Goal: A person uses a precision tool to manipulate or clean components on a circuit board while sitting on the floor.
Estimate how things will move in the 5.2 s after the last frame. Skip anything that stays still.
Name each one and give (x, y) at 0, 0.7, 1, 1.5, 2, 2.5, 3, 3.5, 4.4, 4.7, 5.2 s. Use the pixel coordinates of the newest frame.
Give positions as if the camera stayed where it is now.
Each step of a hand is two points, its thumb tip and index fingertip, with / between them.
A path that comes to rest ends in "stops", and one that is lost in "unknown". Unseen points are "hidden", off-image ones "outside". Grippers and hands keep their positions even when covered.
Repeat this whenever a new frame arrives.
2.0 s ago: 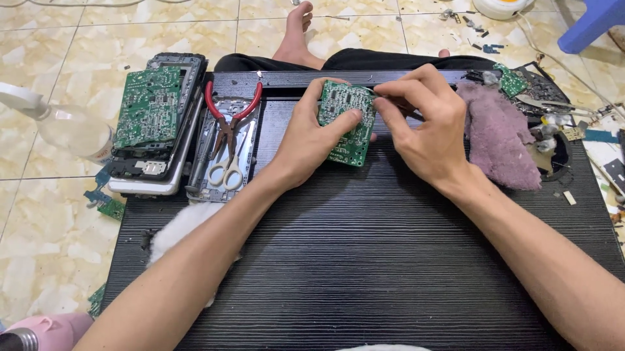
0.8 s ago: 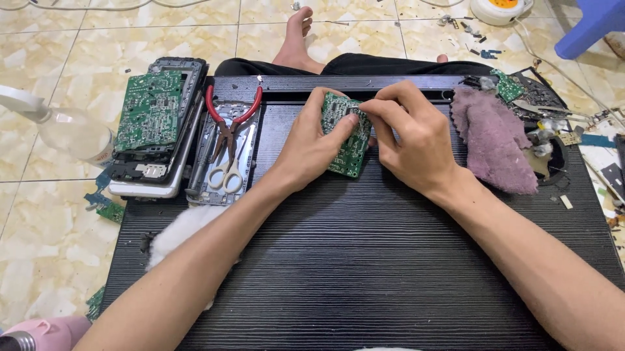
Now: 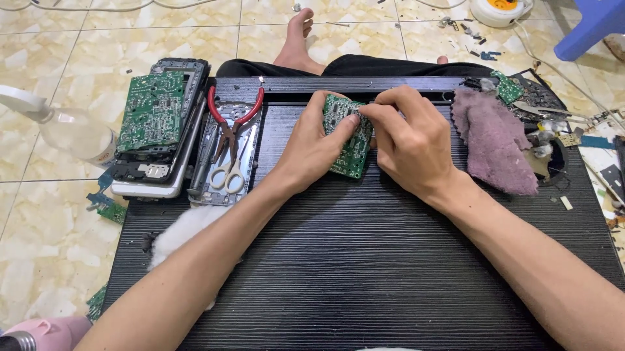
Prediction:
left hand: (354, 120)/(350, 104) (352, 118)/(348, 103) (356, 119)/(349, 102) (353, 119)/(348, 106) (354, 122)/(351, 106) (354, 118)/(349, 105) (355, 120)/(350, 106) (355, 121)/(347, 105) (351, 113)/(343, 98) (350, 110)/(340, 95) (345, 113)/(337, 95)

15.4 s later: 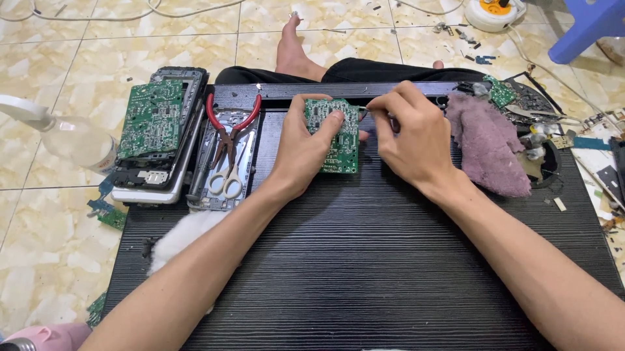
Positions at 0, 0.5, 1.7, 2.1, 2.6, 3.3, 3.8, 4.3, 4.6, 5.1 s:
left hand: (339, 117)/(331, 98) (339, 119)/(330, 100) (336, 117)/(328, 102) (336, 119)/(327, 103) (336, 119)/(328, 104) (339, 118)/(329, 99) (338, 117)/(328, 98) (339, 117)/(328, 98) (340, 118)/(329, 99) (352, 126)/(349, 104)

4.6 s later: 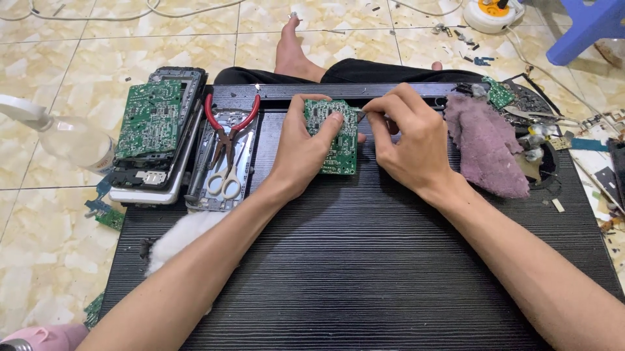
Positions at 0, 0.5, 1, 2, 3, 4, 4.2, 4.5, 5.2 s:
small green circuit board: (333, 137) (344, 143) (349, 150) (350, 146) stops
left hand: (340, 118)/(330, 99) (353, 126)/(350, 104) (353, 144)/(343, 92) (360, 143)/(360, 100) (362, 145)/(361, 101) (362, 144)/(358, 110) stops

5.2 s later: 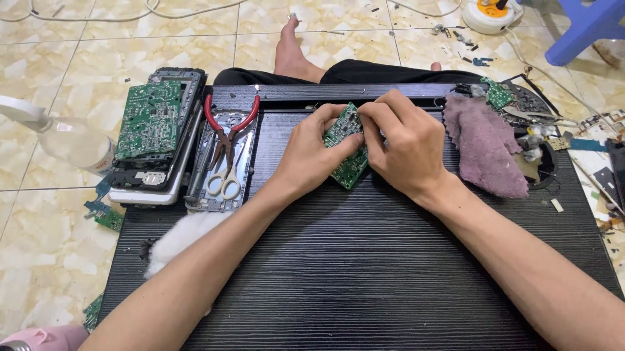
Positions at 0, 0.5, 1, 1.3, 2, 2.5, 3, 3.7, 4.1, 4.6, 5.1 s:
left hand: (359, 141)/(354, 111) (355, 140)/(353, 108) (348, 143)/(349, 98) (344, 143)/(345, 98) (344, 143)/(346, 99) (347, 143)/(349, 97) (354, 149)/(357, 100) (364, 141)/(360, 107) (358, 140)/(353, 116) stops
right hand: (366, 109)/(362, 113) (365, 116)/(352, 118) (363, 114)/(349, 116) (356, 117)/(346, 123) (359, 116)/(347, 121) (359, 114)/(347, 120) (357, 112)/(349, 115) (369, 108)/(362, 109) (367, 110)/(361, 111) (367, 110)/(359, 114) (363, 111)/(356, 116)

